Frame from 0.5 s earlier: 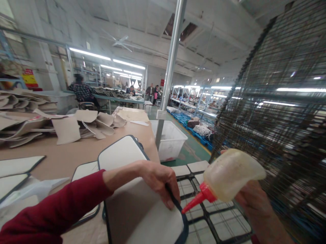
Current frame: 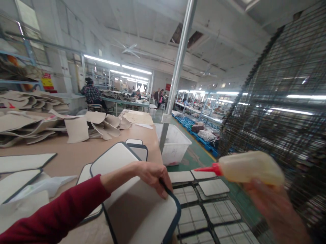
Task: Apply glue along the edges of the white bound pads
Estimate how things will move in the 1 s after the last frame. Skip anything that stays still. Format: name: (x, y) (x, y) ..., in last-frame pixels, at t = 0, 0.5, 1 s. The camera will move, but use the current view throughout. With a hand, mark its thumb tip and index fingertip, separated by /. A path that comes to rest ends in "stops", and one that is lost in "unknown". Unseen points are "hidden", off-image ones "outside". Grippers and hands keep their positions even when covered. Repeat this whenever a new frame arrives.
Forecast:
glue squeeze bottle with red nozzle: hidden (229, 176) (220, 176)
left hand: (169, 204)/(174, 202) (163, 216)/(172, 213) (165, 220)/(175, 222)

